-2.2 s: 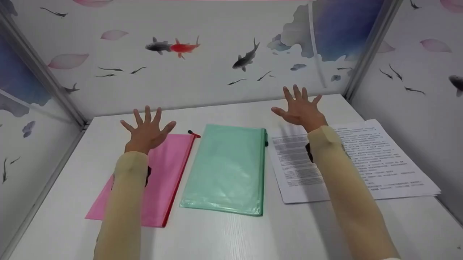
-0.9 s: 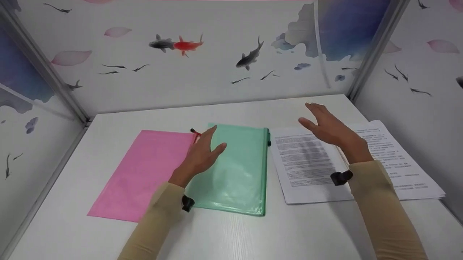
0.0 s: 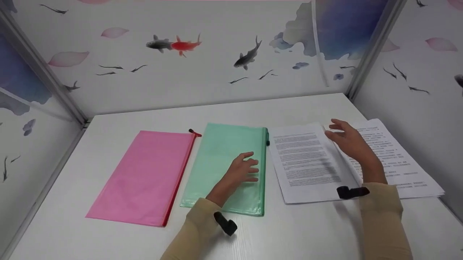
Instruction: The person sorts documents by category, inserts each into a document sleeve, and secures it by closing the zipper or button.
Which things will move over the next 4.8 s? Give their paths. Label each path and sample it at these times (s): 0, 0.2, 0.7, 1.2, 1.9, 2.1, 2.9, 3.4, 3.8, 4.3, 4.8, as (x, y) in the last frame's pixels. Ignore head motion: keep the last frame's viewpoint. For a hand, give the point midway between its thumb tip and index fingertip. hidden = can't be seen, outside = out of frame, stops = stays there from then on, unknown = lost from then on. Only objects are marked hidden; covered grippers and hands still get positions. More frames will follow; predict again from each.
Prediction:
paper stack with dense English text: (305, 162) (305, 162) (305, 162) (305, 162) (307, 161) (308, 158) (312, 156) (312, 145) stops
left hand: (258, 158) (264, 160) (276, 165) (278, 165) (279, 162) (280, 164) (283, 166) (276, 164) (269, 162) (266, 158) (266, 162)
right hand: (330, 126) (330, 129) (332, 139) (336, 146) (338, 150) (339, 149) (338, 145) (341, 139) stops

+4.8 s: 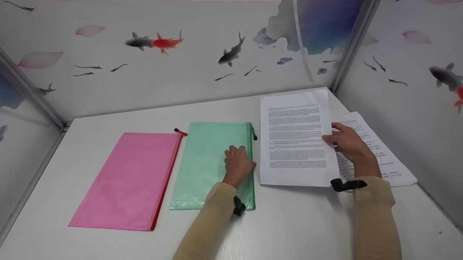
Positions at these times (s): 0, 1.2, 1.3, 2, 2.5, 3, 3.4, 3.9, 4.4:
green zipper document sleeve: (215, 165) (214, 163) (214, 162) (208, 159) stops
paper stack with dense English text: (297, 139) (290, 138) (291, 136) (286, 130) (281, 135) (277, 142) (274, 144) (268, 146) (265, 148)
left hand: (253, 159) (247, 156) (246, 154) (240, 146) stops
right hand: (324, 131) (319, 130) (320, 129) (315, 125) (308, 128) (302, 132) (300, 133) (293, 134) (296, 133)

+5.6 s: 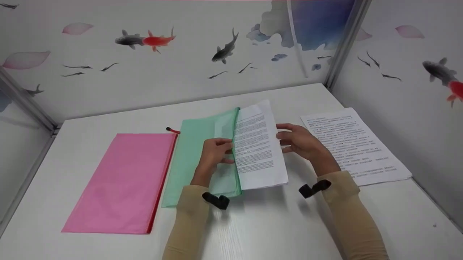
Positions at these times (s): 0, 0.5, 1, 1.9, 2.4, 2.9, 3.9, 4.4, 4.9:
paper stack with dense English text: (247, 148) (238, 149) (225, 151) (211, 155) stops
right hand: (278, 132) (266, 132) (254, 134) (240, 137) (238, 137) (240, 135) (250, 117) (248, 109) (241, 106)

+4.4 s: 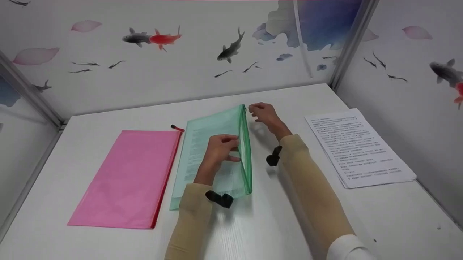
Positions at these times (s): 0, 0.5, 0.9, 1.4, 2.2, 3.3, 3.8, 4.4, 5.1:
green zipper document sleeve: (213, 156) (213, 157) (213, 158) (213, 157) (215, 156) (215, 155) (214, 156) (218, 153) (223, 151)
paper stack with dense English text: (213, 154) (213, 155) (213, 155) (213, 154) (215, 153) (215, 152) (214, 153) (218, 150) (223, 148)
left hand: (243, 140) (244, 141) (246, 145) (250, 153) (260, 131) (259, 128) (257, 136) (261, 150) (269, 177)

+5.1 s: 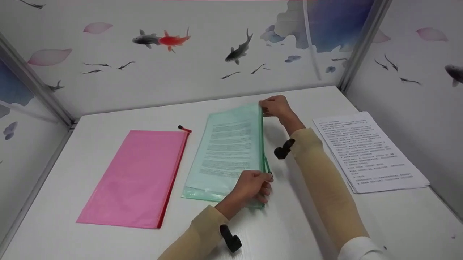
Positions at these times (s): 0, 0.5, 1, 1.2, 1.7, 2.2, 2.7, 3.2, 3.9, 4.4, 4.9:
left hand: (275, 179) (273, 195) (269, 214) (268, 222) (266, 234) (265, 229) (258, 209) (245, 194) (204, 168) (173, 155) (176, 160)
right hand: (263, 104) (264, 102) (266, 101) (269, 102) (271, 102) (269, 103) (272, 106) (276, 113) (300, 121) (344, 113) (374, 122)

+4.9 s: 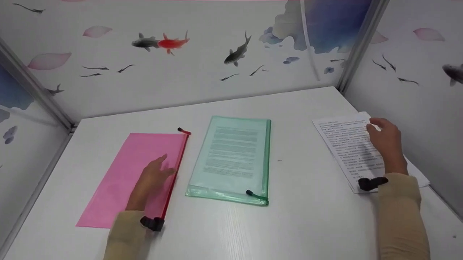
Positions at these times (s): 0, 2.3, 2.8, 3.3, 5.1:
paper stack with Chinese text: (367, 152) hidden hidden (351, 144) (328, 107)
left hand: (176, 162) (177, 173) (177, 174) (178, 173) (175, 164)

